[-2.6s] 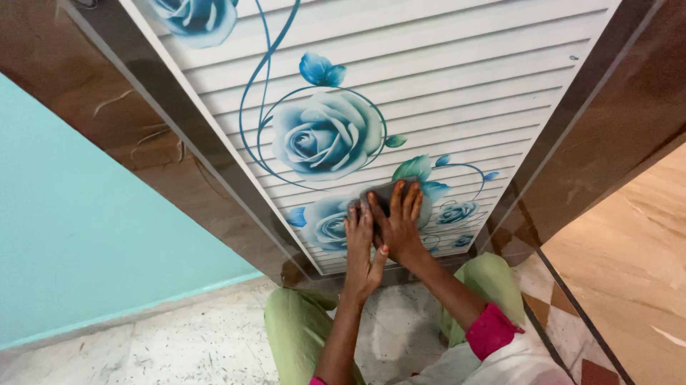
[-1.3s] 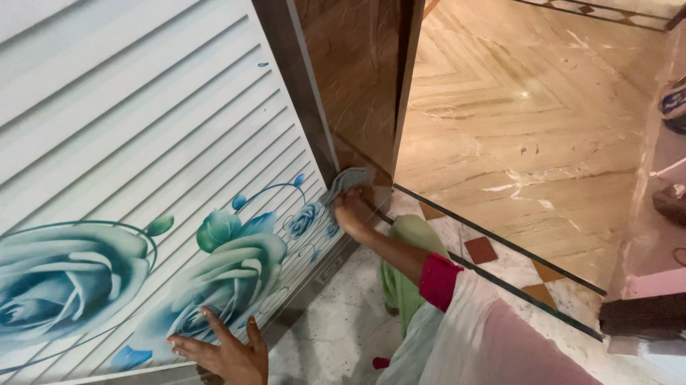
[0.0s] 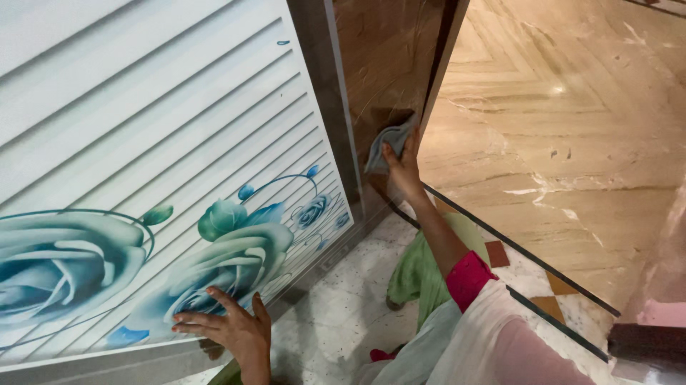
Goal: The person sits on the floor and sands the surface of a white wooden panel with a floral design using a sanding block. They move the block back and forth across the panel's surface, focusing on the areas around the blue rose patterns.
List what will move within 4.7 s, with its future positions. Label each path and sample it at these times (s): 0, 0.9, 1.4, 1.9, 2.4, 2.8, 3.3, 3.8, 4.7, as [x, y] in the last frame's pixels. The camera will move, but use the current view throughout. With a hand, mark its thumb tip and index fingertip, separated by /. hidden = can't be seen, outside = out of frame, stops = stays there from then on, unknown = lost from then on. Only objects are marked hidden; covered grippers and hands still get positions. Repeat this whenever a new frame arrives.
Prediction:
gray sandpaper sheet: [388, 145] [334, 222] [311, 229] [288, 297] [275, 314] [280, 302] [276, 272] [234, 272] [212, 324]
left hand: [256, 295]/[209, 288] [263, 292]/[215, 289] [276, 309]/[234, 295] [269, 317]/[271, 299] [243, 330]/[249, 317] [241, 328]/[246, 321] [241, 309]/[236, 303] [231, 303]/[195, 302] [250, 326]/[202, 329]
right hand: [383, 148]/[413, 124] [336, 216]/[320, 237] [315, 219]/[291, 228] [310, 281]/[295, 280] [305, 283]/[300, 283] [312, 258]/[311, 254] [302, 244]/[298, 235] [268, 266]/[255, 247] [245, 328]/[219, 318]

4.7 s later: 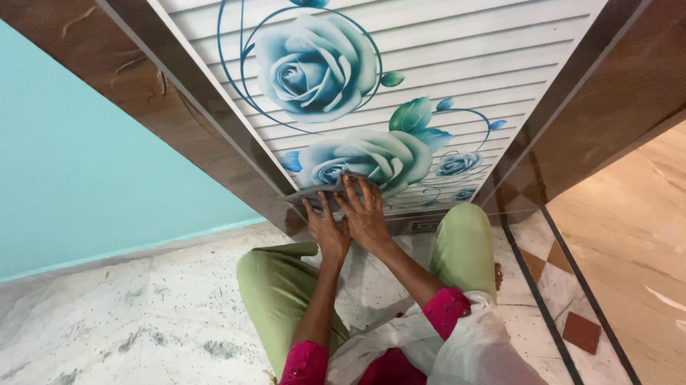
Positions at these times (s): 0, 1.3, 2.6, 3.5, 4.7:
gray sandpaper sheet: [327, 195] [385, 172] [429, 177] [336, 190] [423, 189]
left hand: [345, 217]/[319, 193] [374, 192]/[358, 169] [411, 204]/[405, 170] [347, 212]/[312, 198] [406, 209]/[407, 179]
right hand: [346, 214]/[337, 193] [400, 189]/[408, 162] [428, 197]/[454, 169] [356, 208]/[348, 192] [416, 209]/[440, 184]

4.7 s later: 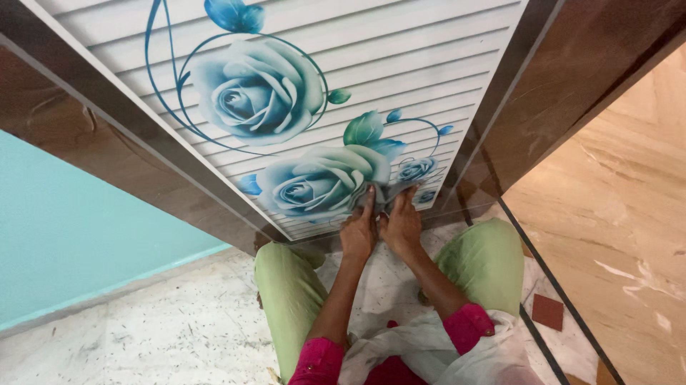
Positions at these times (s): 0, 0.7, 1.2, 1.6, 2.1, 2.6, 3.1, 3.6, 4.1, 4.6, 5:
gray sandpaper sheet: [387, 196] [358, 175] [333, 173] [317, 180] [391, 176] [357, 174] [345, 176] [348, 176] [349, 177] [351, 205] [350, 193]
left hand: [373, 217]/[370, 188] [340, 193]/[316, 171] [316, 192]/[284, 173] [314, 196]/[277, 179] [366, 201]/[348, 175] [335, 193]/[305, 174] [340, 194]/[321, 174] [350, 188]/[341, 169] [349, 188]/[333, 171] [358, 219]/[339, 196] [357, 207]/[339, 185]
right hand: [382, 216]/[403, 190] [362, 191]/[374, 165] [346, 187]/[351, 161] [343, 190]/[344, 166] [394, 182]/[414, 161] [364, 187]/[374, 162] [355, 190]/[364, 163] [358, 188]/[354, 165] [362, 187]/[371, 160] [360, 217]/[364, 190] [360, 206]/[365, 177]

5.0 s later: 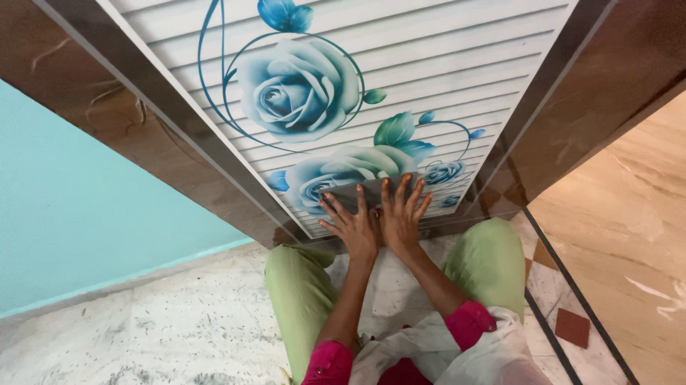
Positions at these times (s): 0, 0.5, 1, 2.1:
gray sandpaper sheet: [370, 194] [369, 186] [371, 215] [367, 180]
left hand: [376, 208]/[359, 186] [373, 200]/[358, 179] [374, 228]/[361, 206] [369, 195]/[358, 174]
right hand: [379, 207]/[385, 179] [377, 197]/[386, 172] [384, 224]/[383, 200] [388, 190]/[390, 168]

